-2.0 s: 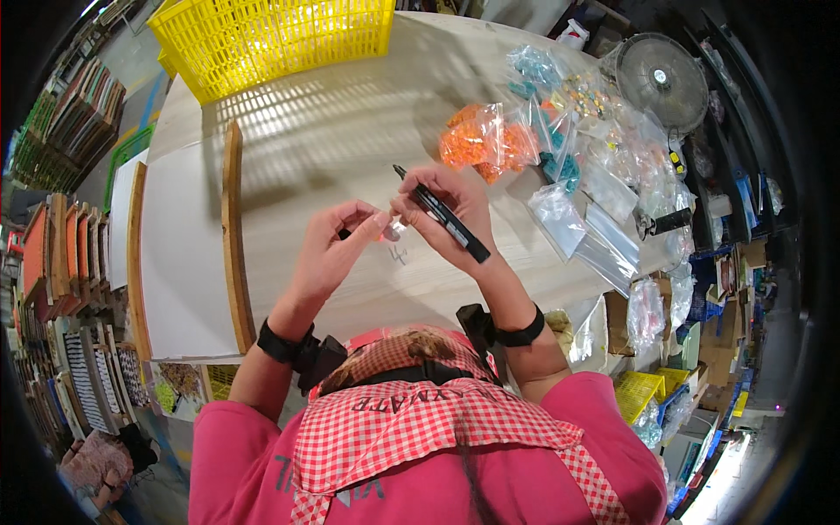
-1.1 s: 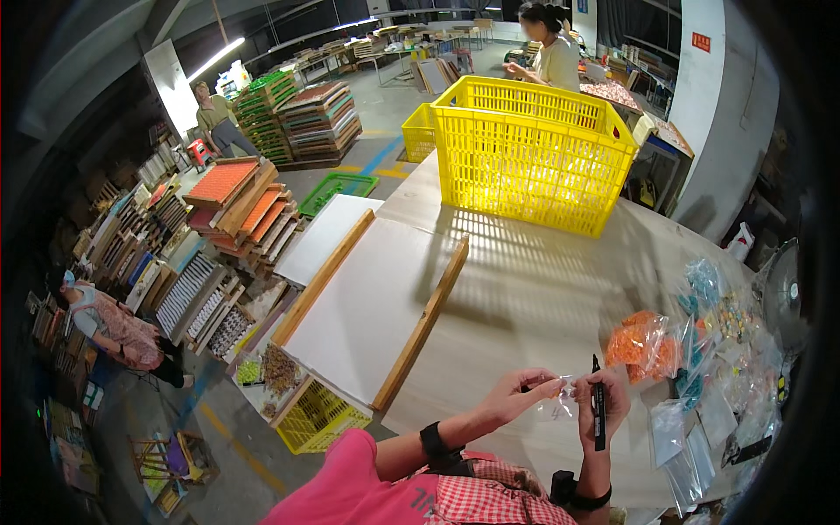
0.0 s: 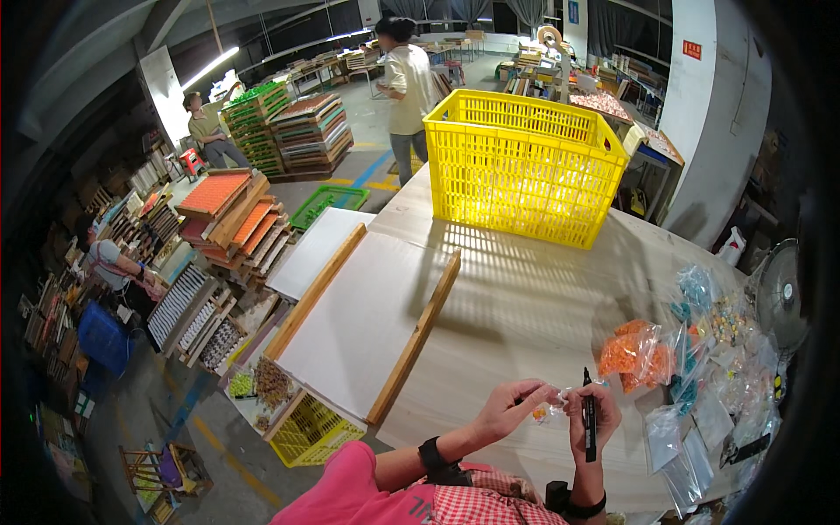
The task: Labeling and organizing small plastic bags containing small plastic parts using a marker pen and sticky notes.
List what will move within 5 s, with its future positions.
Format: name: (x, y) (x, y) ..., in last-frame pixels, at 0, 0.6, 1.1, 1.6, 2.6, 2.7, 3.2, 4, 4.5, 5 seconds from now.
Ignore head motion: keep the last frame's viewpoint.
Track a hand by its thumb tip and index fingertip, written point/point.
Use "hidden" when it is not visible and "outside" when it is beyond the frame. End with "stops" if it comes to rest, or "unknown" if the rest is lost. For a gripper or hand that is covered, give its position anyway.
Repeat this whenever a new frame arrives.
black marker pen: (589, 416) (586, 417) (589, 416) (605, 414) (587, 439) (586, 436) (593, 436) (601, 435) stops
right hand: (573, 395)/(581, 392) (572, 395)/(578, 394) (573, 395)/(580, 393) (594, 392)/(593, 389) (560, 414)/(575, 406) (560, 412)/(573, 405) (567, 411)/(577, 408) (574, 412)/(583, 408) (572, 407)/(581, 406) (576, 405)/(585, 406)

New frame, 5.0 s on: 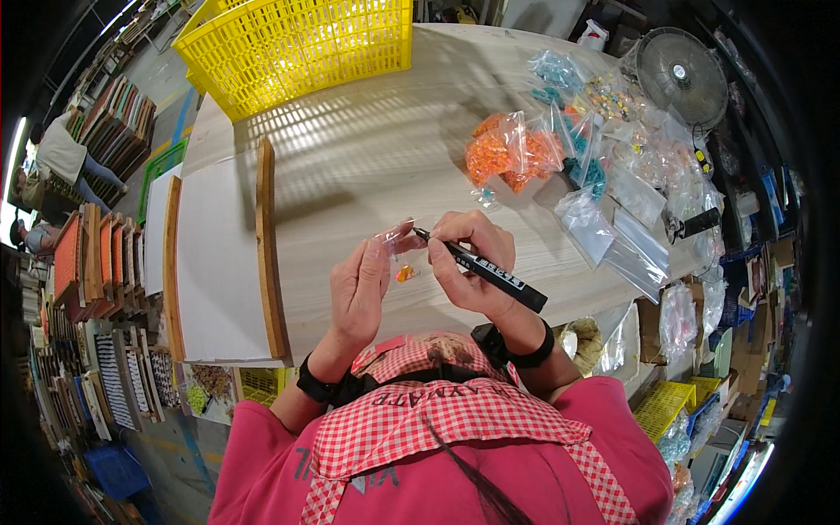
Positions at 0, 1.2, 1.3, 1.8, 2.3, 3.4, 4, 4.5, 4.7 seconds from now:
black marker pen: (483, 269) (495, 280) (485, 277) (487, 274) (507, 268) (489, 261) (488, 285) (502, 281) (513, 274)
small clear bag with orange parts: (400, 253) (403, 253) (403, 253) (400, 253) (402, 249) (465, 263) (471, 285) stops
black marker cap: hidden hidden hidden hidden hidden (370, 268) (378, 290) (403, 290) (407, 289)
left hand: (373, 242)/(402, 224) (377, 241)/(407, 223) (373, 239)/(403, 220) (373, 239)/(402, 222) (374, 234)/(404, 223) (371, 263)/(378, 236) (388, 294)/(384, 277) (410, 296)/(404, 302) (412, 295)/(407, 299)
right hand: (429, 245)/(441, 242) (440, 257)/(450, 254) (434, 253)/(445, 250) (434, 251)/(446, 245) (452, 250)/(458, 245) (465, 258)/(472, 247) (473, 280)/(480, 270) (488, 271)/(493, 263) (497, 259)/(499, 256)

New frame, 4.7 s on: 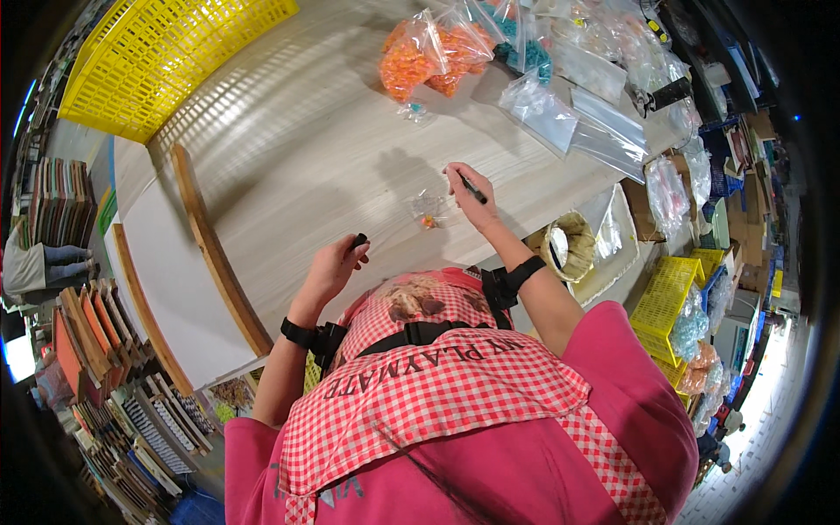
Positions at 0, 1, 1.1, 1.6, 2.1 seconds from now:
black marker pen: (471, 188) (412, 235) (414, 247) (414, 267) (478, 198)
black marker cap: (360, 240) (371, 260) (373, 268) (387, 275) (450, 193)
left hand: (365, 245)/(364, 249) (374, 267)/(364, 277) (373, 279)/(362, 289) (377, 283)/(368, 282) (424, 227)/(421, 189)
right hand: (447, 176)/(450, 172) (406, 233)/(401, 214) (424, 249)/(420, 234) (425, 287)/(413, 271) (491, 206)/(473, 202)

